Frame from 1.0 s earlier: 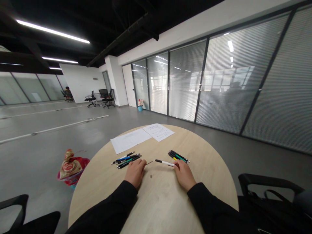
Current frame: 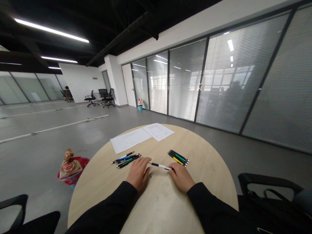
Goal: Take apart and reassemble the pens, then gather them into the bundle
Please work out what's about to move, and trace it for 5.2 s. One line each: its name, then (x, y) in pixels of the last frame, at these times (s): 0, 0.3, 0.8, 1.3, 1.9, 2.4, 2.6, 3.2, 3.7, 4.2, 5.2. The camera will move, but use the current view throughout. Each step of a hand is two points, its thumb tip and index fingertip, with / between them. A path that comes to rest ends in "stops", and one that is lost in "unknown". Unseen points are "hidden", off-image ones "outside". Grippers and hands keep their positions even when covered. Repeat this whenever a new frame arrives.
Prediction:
left hand: (149, 168)/(152, 161) (145, 164)/(146, 158) (147, 165)/(149, 166) (147, 168)/(150, 170) (148, 168)/(150, 172) (149, 166)/(149, 170) (149, 166)/(149, 168) (148, 166)/(148, 168) (146, 171)/(145, 173) (146, 169)/(145, 173) (145, 163)/(145, 165)

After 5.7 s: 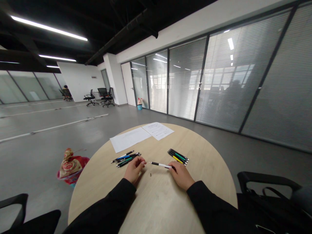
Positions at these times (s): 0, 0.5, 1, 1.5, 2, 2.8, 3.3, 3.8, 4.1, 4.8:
small metal pen tip cone: (151, 174) (151, 174) (151, 174) (151, 174) (151, 174) (151, 174) (151, 174) (151, 174) (150, 172) (149, 167)
left hand: (146, 162)/(145, 163) (146, 162)/(145, 163) (148, 163)/(147, 164) (150, 165)/(148, 164) (150, 165)/(148, 167) (151, 166)/(148, 169) (149, 165)/(148, 167) (151, 168)/(148, 175) (154, 173)/(149, 178) (149, 165)/(147, 171)

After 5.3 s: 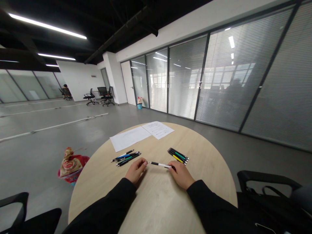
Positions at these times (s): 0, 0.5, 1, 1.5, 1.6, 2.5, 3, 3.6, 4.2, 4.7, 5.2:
left hand: (148, 162)/(147, 166) (149, 164)/(149, 167) (150, 165)/(149, 168) (150, 166)/(149, 168) (150, 166)/(149, 169) (151, 166)/(149, 169) (151, 167)/(149, 169) (152, 169)/(150, 169) (152, 168)/(150, 169) (151, 168)/(149, 169) (151, 163)/(149, 171)
right hand: (170, 168)/(167, 169) (169, 169)/(166, 169) (169, 169)/(167, 170) (169, 169)/(166, 169) (169, 169)/(166, 169) (169, 169)/(165, 169) (169, 167)/(167, 168) (170, 163)/(172, 175) (168, 165)/(167, 167) (170, 164)/(169, 166) (171, 162)/(170, 167)

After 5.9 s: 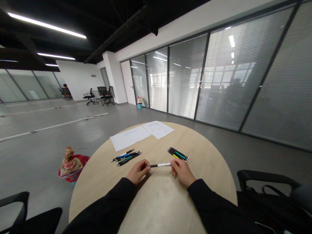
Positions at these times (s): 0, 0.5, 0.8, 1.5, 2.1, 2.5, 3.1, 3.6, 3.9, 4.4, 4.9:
white pen with black grip: (161, 165) (161, 165) (161, 165) (162, 166) (162, 165) (162, 166) (162, 166) (160, 165) (155, 165) (152, 169) (154, 170)
small metal pen tip cone: (149, 166) hidden hidden hidden hidden hidden hidden hidden hidden (149, 155) (151, 155)
left hand: (152, 167)/(149, 169) (151, 163)/(149, 175) (152, 166)/(149, 171) (153, 167)/(149, 175) (152, 166)/(150, 175) (153, 170)/(149, 173) (153, 167)/(150, 176) (151, 165)/(148, 170) (148, 161)/(146, 165) (153, 165)/(151, 168) (155, 169)/(154, 172)
right hand: (170, 161)/(171, 168) (171, 160)/(172, 168) (171, 161)/(173, 168) (172, 160)/(173, 168) (172, 160)/(173, 168) (172, 160)/(174, 169) (171, 160)/(173, 168) (170, 162)/(172, 170) (165, 171)/(165, 173) (156, 189)/(156, 191) (157, 190)/(157, 192)

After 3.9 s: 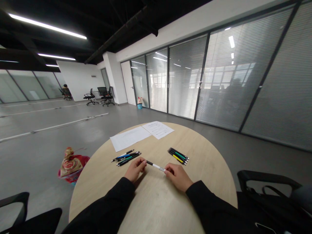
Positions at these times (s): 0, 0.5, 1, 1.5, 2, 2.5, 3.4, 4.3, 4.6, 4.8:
white pen with black grip: (156, 166) (152, 170) (154, 171) (153, 171) (154, 170) (154, 170) (152, 168) (167, 161) (173, 159) (173, 159)
small metal pen tip cone: hidden (149, 156) (151, 156) (151, 156) (151, 155) (152, 156) (146, 158) (157, 156) (165, 154) (166, 153)
left hand: (148, 161)/(146, 165) (153, 166)/(151, 168) (155, 169)/(154, 172) (155, 170)/(152, 174) (155, 169)/(153, 173) (156, 170)/(152, 175) (155, 168)/(153, 170) (150, 164)/(147, 163) (151, 165)/(148, 164) (152, 165)/(149, 166)
right hand: (165, 171)/(165, 173) (156, 190)/(156, 192) (157, 190)/(157, 193) (158, 191)/(155, 192) (157, 191)/(156, 192) (157, 192)/(155, 191) (160, 183)/(155, 182) (177, 165)/(176, 167) (181, 164)/(181, 165) (182, 164)/(181, 165)

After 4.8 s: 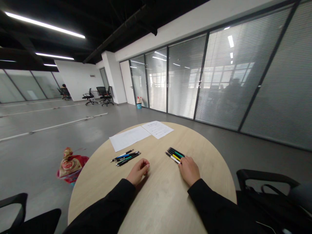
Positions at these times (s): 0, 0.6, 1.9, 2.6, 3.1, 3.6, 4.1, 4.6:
left hand: (152, 165)/(148, 166) (152, 166)/(149, 168) (152, 166)/(149, 169) (152, 167)/(149, 169) (152, 166)/(149, 169) (152, 168)/(150, 171) (137, 162)/(137, 160) (136, 162)/(135, 160)
right hand: (181, 163)/(181, 164) (181, 163)/(181, 164) (182, 162)/(182, 163) (182, 161)/(183, 162) (182, 162)/(183, 162) (179, 162)/(180, 162) (169, 174)/(170, 176) (170, 174)/(171, 176)

